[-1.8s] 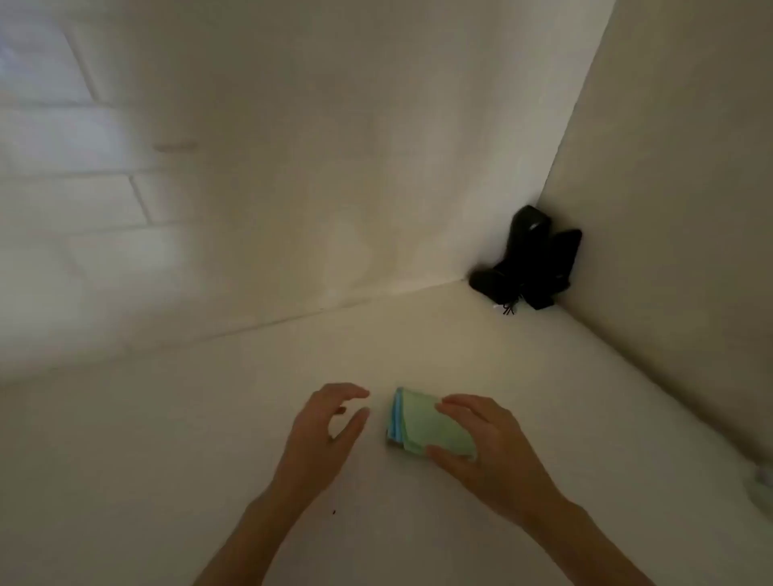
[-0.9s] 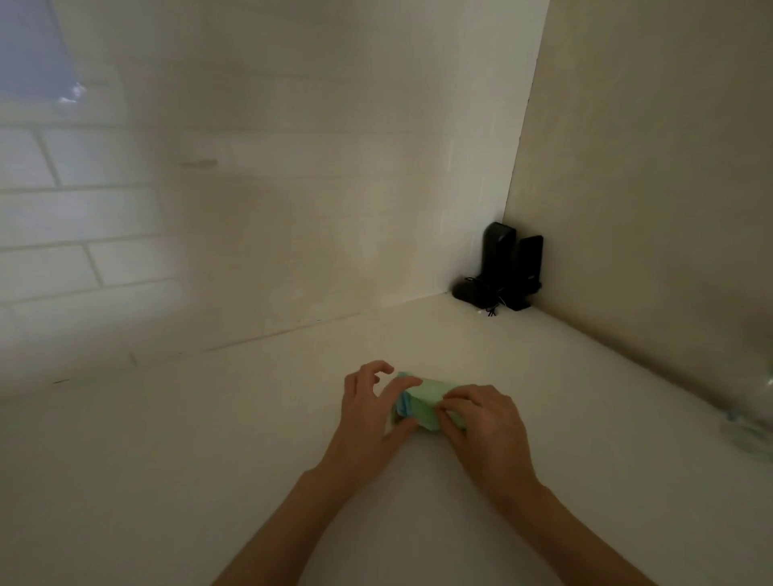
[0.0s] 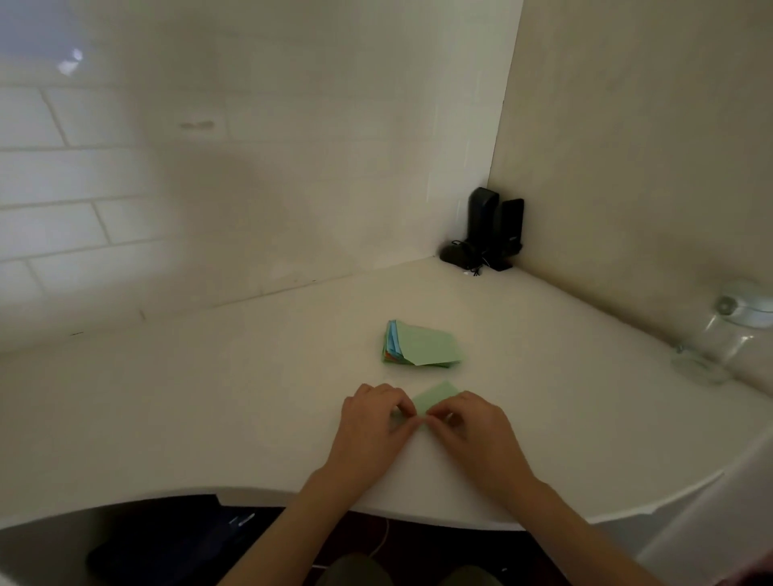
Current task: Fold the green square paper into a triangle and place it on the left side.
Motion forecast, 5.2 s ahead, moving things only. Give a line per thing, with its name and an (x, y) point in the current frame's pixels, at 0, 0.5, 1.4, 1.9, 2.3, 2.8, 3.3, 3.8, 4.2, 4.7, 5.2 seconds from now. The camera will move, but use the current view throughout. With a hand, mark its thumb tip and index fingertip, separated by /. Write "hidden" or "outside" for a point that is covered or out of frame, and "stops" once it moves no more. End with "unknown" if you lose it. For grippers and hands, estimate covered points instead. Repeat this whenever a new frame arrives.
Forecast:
green square paper: (431, 400) (429, 407) (431, 403) (433, 400) (433, 401) (436, 411) (428, 414) (412, 408) (411, 406) (411, 413) (413, 414)
left hand: (424, 414)/(414, 413) (408, 417)/(411, 413) (417, 414)/(415, 416) (429, 403)/(418, 383) (421, 409)/(412, 384) (417, 411)/(419, 404) (417, 428)/(416, 427) (401, 405)/(389, 406) (407, 401)/(387, 403) (384, 407)/(390, 389) (409, 410)/(400, 393)
right hand: (422, 417)/(427, 420) (437, 425)/(437, 418) (440, 419)/(441, 416) (436, 415)/(445, 419) (432, 418)/(449, 398) (462, 412)/(448, 395) (433, 424)/(430, 410) (422, 412)/(435, 418) (413, 409)/(438, 413) (431, 414)/(443, 410) (433, 411)/(438, 403)

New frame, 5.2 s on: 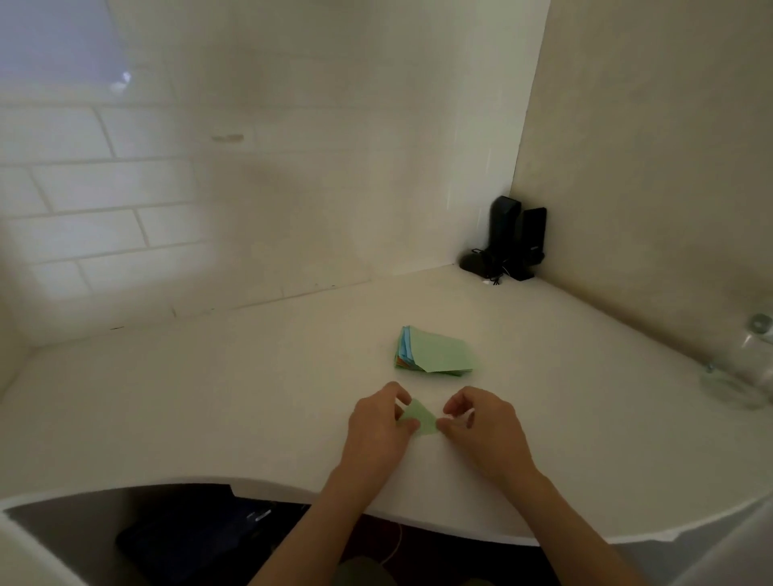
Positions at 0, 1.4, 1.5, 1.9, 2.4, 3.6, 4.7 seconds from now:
green square paper: (419, 419) (322, 327) stops
green square paper: (438, 352) (423, 389) (424, 394) (418, 404) (415, 409) (407, 414) (406, 431)
left hand: (417, 416)/(409, 398) (405, 410)/(410, 394) (407, 428)/(413, 413) (409, 426)/(407, 428) (396, 430)/(404, 414) (397, 425)/(383, 419) (370, 411)/(390, 420)
right hand: (441, 418)/(447, 410) (418, 420)/(419, 424) (419, 431)/(419, 438) (410, 429)/(414, 436) (416, 439)/(413, 417) (413, 438)/(423, 440) (449, 424)/(418, 406)

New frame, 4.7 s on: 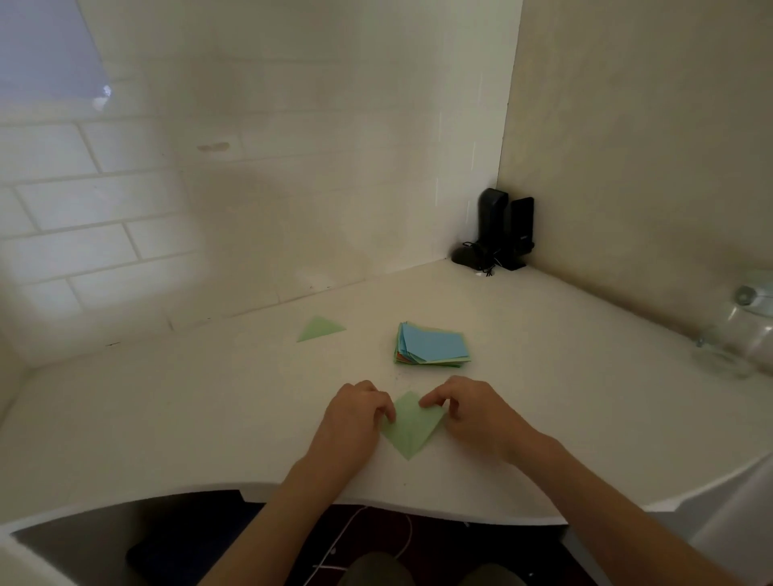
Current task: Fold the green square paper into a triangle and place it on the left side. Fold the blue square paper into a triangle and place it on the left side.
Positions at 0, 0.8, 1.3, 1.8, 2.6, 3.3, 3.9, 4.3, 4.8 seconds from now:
green square paper: (411, 424) (398, 411) (399, 411) (403, 411) (332, 342) (338, 323) stops
blue square paper: (434, 343) (434, 343) (434, 343) (434, 343) (434, 343) (429, 341) (422, 390) (420, 395) (416, 400)
left hand: (374, 407)/(394, 415) (377, 418)/(372, 417) (388, 408)/(373, 407) (385, 416)/(385, 392) (319, 341)/(316, 336) (335, 330)/(333, 320) (409, 409)/(412, 397) (407, 408)/(399, 414) (400, 410)/(398, 404)
right hand: (452, 414)/(420, 399) (404, 410)/(417, 414) (409, 413)/(421, 391) (425, 414)/(426, 406) (419, 367)/(428, 343) (421, 366)/(423, 368) (420, 406)/(425, 414) (416, 410)/(426, 419) (424, 419)/(423, 398)

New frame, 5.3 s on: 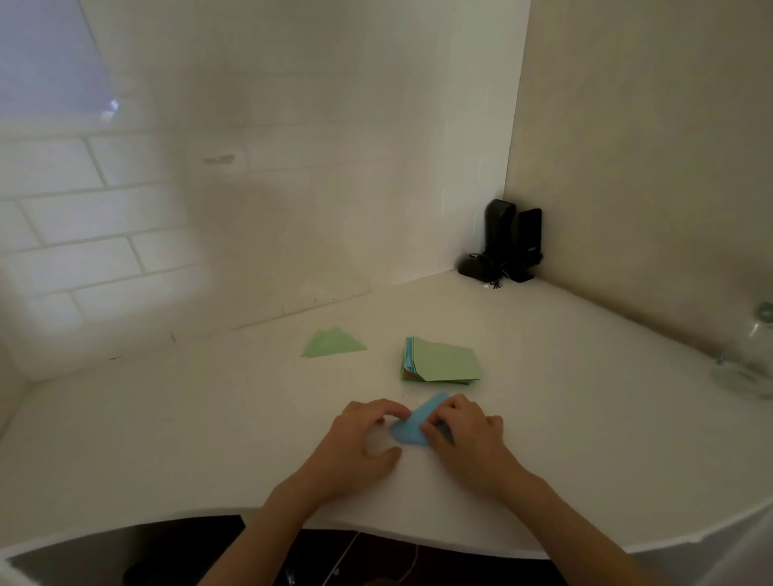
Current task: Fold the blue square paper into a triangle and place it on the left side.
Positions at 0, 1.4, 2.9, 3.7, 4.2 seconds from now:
left hand: (399, 448)/(413, 418) (434, 427)/(411, 428) (407, 437)/(399, 438) (391, 429)/(385, 423) (414, 419)/(396, 411)
right hand: (423, 419)/(426, 429) (431, 433)/(450, 438) (428, 430)/(434, 434) (427, 432)/(436, 412) (429, 431)/(435, 416)

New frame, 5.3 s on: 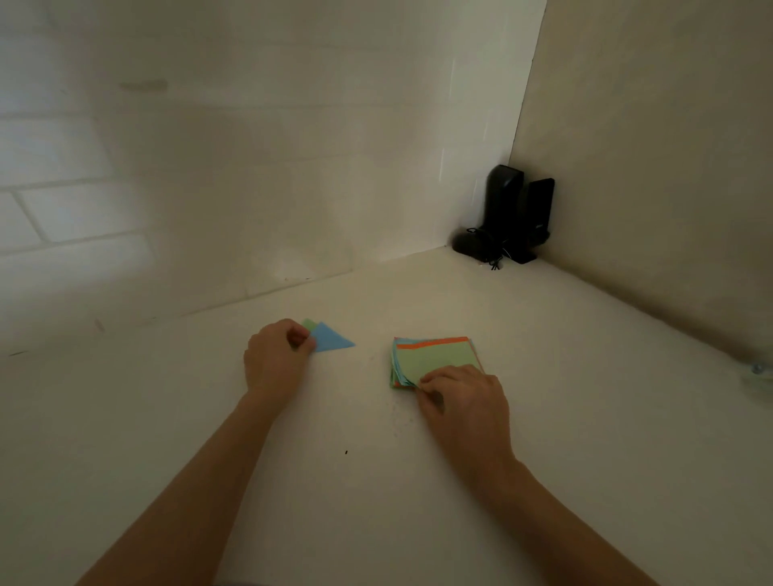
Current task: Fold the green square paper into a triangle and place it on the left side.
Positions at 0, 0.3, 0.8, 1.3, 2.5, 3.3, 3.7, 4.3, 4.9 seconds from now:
green square paper: (436, 361) (443, 368) (451, 442) (439, 445) (434, 448) (438, 462) (436, 464) (437, 460) (442, 467)
left hand: (311, 338)/(308, 335) (331, 332)/(324, 325) (435, 491)/(427, 468) (431, 485)/(415, 481) (420, 478)/(420, 469) (421, 488)/(425, 486) (426, 483)/(398, 471) (417, 463)/(395, 456) (392, 479)/(427, 482)
right hand: (420, 393)/(423, 397) (431, 392)/(443, 392) (435, 485)/(448, 490) (433, 477)/(437, 474) (435, 486)/(444, 466) (443, 488)/(448, 474) (451, 488)/(456, 490) (442, 484)/(458, 465) (459, 449)/(442, 429)

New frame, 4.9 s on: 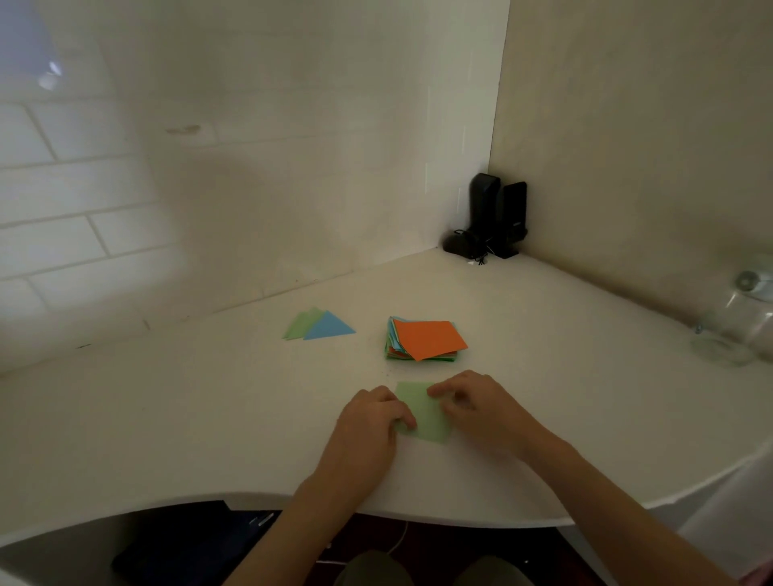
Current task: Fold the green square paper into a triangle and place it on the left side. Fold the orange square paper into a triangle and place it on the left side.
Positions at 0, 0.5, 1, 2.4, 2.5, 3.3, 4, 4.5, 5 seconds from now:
green square paper: (423, 410) (422, 412) (401, 413) (403, 416) (398, 407) (342, 331) stops
orange square paper: (430, 338) (430, 338) (430, 338) (430, 338) (430, 338) (423, 334) (434, 383) (427, 401) (421, 402)
blue square paper: hidden hidden hidden hidden hidden (405, 321) (449, 352) (445, 361) (445, 361)
left hand: (384, 423)/(413, 425) (418, 435)/(406, 433) (384, 417)/(373, 416) (392, 408)/(383, 391) (376, 400)/(375, 393) (326, 333)/(323, 326) (419, 422)/(423, 412) (422, 433)/(411, 434) (414, 435)/(408, 418)
right hand: (438, 400)/(426, 387) (430, 428)/(426, 413) (422, 414)/(428, 416) (427, 414)/(434, 404) (425, 394)/(433, 384) (424, 356)/(424, 357) (434, 413)/(440, 419) (426, 429)/(435, 434) (416, 434)/(431, 429)

